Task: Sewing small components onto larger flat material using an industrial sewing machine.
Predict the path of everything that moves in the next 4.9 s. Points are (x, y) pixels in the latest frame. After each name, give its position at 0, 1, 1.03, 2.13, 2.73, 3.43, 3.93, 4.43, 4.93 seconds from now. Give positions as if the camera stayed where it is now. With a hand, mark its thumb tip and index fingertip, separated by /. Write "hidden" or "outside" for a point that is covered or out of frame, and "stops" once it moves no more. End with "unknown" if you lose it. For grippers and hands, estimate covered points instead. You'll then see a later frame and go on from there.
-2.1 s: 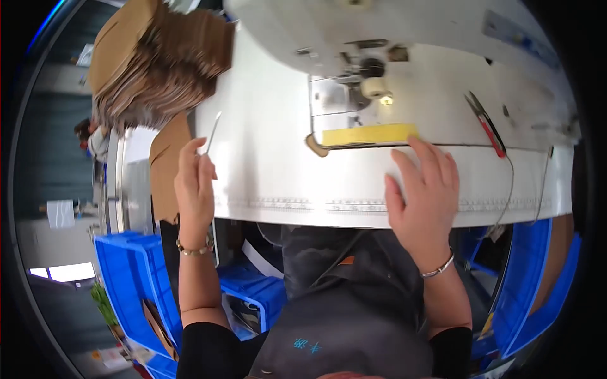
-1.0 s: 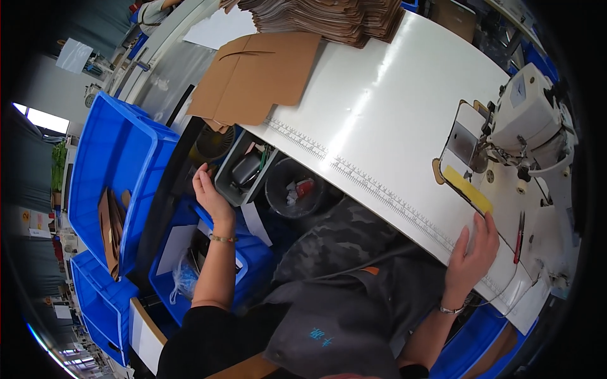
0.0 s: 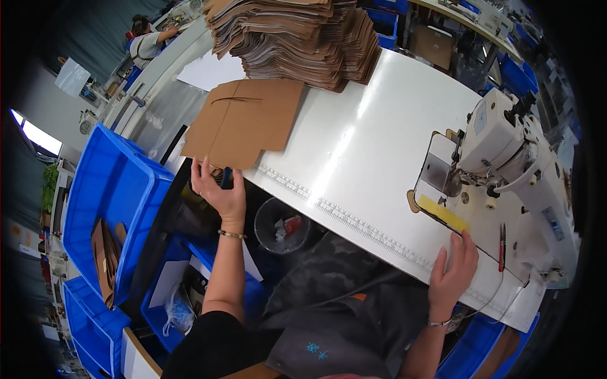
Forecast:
brown slotted leather panel: (244, 121) (148, 65) (148, 58) outside outside (387, 143) (418, 178) (445, 193) (445, 189)
left hand: (233, 168)/(205, 157) (130, 33)/(129, 24) (138, 33)/(139, 22) (296, 53)/(292, 49) outside (379, 210)/(381, 206) (375, 196)/(389, 169) (420, 216)/(433, 188) (426, 196)/(436, 185)

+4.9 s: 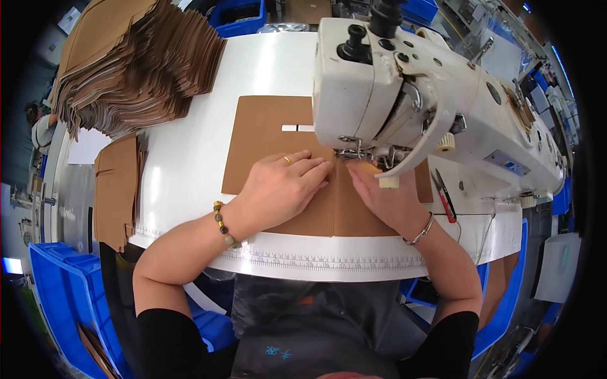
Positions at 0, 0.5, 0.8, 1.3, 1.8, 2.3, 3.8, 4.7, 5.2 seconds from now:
brown slotted leather panel: (334, 171) (329, 169) (327, 169) (331, 167) (333, 167) (319, 161) (312, 163) stops
left hand: (319, 183)/(326, 166) (314, 165)/(316, 160) (308, 171)/(312, 155) (328, 209)/(327, 155) (340, 205)/(330, 149) (349, 196)/(334, 149) (345, 193)/(329, 155) stops
right hand: (352, 172)/(358, 170) (350, 197)/(349, 178) (350, 200)/(349, 172) (352, 199)/(351, 170) (359, 191)/(357, 163) unknown

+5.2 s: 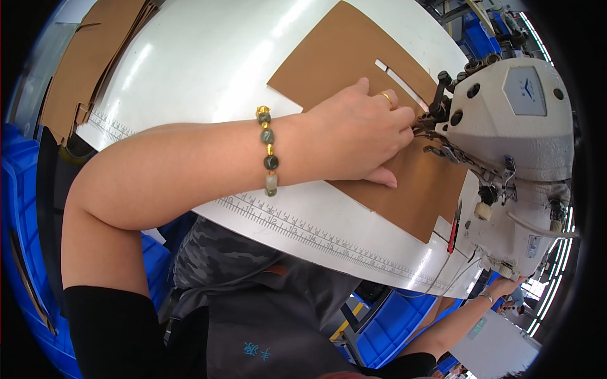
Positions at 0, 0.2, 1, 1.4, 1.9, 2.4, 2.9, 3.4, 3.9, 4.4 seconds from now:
brown slotted leather panel: (382, 127) (382, 126) (382, 126) (383, 128) (378, 130) (391, 138) (387, 137) (387, 136) (387, 134) (388, 131)
left hand: (388, 178)/(392, 131) (387, 177)/(392, 130) (383, 176)/(392, 128) (384, 179)/(393, 130) (390, 139)/(397, 114) (380, 123)/(379, 115) (373, 127)/(380, 112) (374, 177)/(380, 128) (370, 173)/(382, 110) (373, 169)/(378, 109)
right hand: (523, 276)/(525, 266) (523, 275)/(524, 266) (523, 278)/(524, 265) (522, 279)/(524, 266) (520, 282)/(519, 278) (426, 169)/(428, 156) (394, 175)/(385, 153) (386, 179)/(380, 153) (388, 176)/(385, 151) (392, 175)/(387, 151)

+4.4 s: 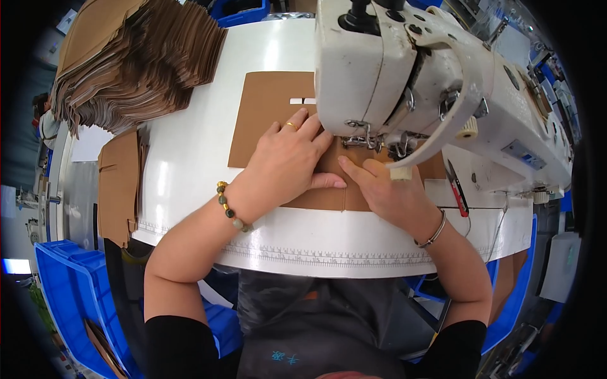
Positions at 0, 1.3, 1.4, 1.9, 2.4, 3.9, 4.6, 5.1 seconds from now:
red-handled thread snips: (457, 189) (457, 189) (457, 189) (452, 189) (448, 189) (444, 187) (397, 229) (285, 253)
brown slotted leather panel: (338, 147) (337, 142) (339, 145) (268, 130) (272, 208) (268, 195) (274, 211) (282, 209)
left hand: (340, 184)/(322, 135) (339, 179)/(319, 133) (340, 177)/(318, 134) (284, 155)/(272, 109) (262, 262)/(247, 222) (245, 214)/(235, 217) (250, 229)/(242, 229) (257, 231)/(254, 224)
right hand: (363, 178)/(346, 163) (372, 171)/(362, 163) (370, 171)/(362, 171) (424, 174)/(428, 174) (451, 197)/(449, 184) (430, 183)/(428, 178) (382, 229)/(393, 211) (290, 254)/(296, 245)

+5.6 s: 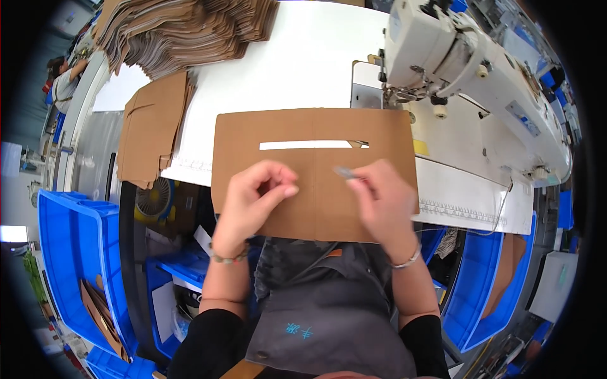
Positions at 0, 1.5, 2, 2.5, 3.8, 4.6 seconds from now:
red-handled thread snips: (351, 176) (416, 192) (416, 192) (419, 195) (410, 197) (409, 196)
brown slotted leather panel: (315, 173) (168, 130) (152, 130) (164, 110) stops
left hand: (288, 192)/(286, 184) (95, 134)/(98, 124) (98, 152)/(87, 161) outside outside outside
right hand: (358, 181)/(362, 178) (401, 192)/(414, 167) (400, 191)/(413, 168) (404, 192)/(415, 175) (392, 193)/(409, 178) (394, 193)/(409, 180)

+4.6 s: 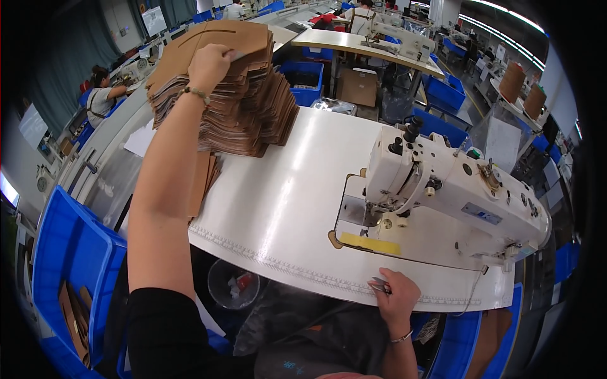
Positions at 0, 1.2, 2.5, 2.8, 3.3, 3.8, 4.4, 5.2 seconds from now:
red-handled thread snips: (381, 285) (399, 262) (366, 253) (370, 257) (376, 257) hidden hidden hidden
brown slotted leather panel: (211, 49) (335, 217) (359, 214) (358, 214) (357, 212) (352, 211) stops
left hand: (231, 50)/(225, 54) (300, 255)/(308, 223) (355, 224)/(364, 219) (348, 216)/(356, 212) (354, 258)/(364, 219) (361, 258)/(369, 217) stops
right hand: (368, 283)/(382, 272) (405, 263)/(402, 243) (371, 244)/(369, 235) (371, 247)/(369, 231) (373, 246)/(373, 229) (503, 241)/(502, 233) (562, 232)/(565, 238) (560, 243)/(563, 243)

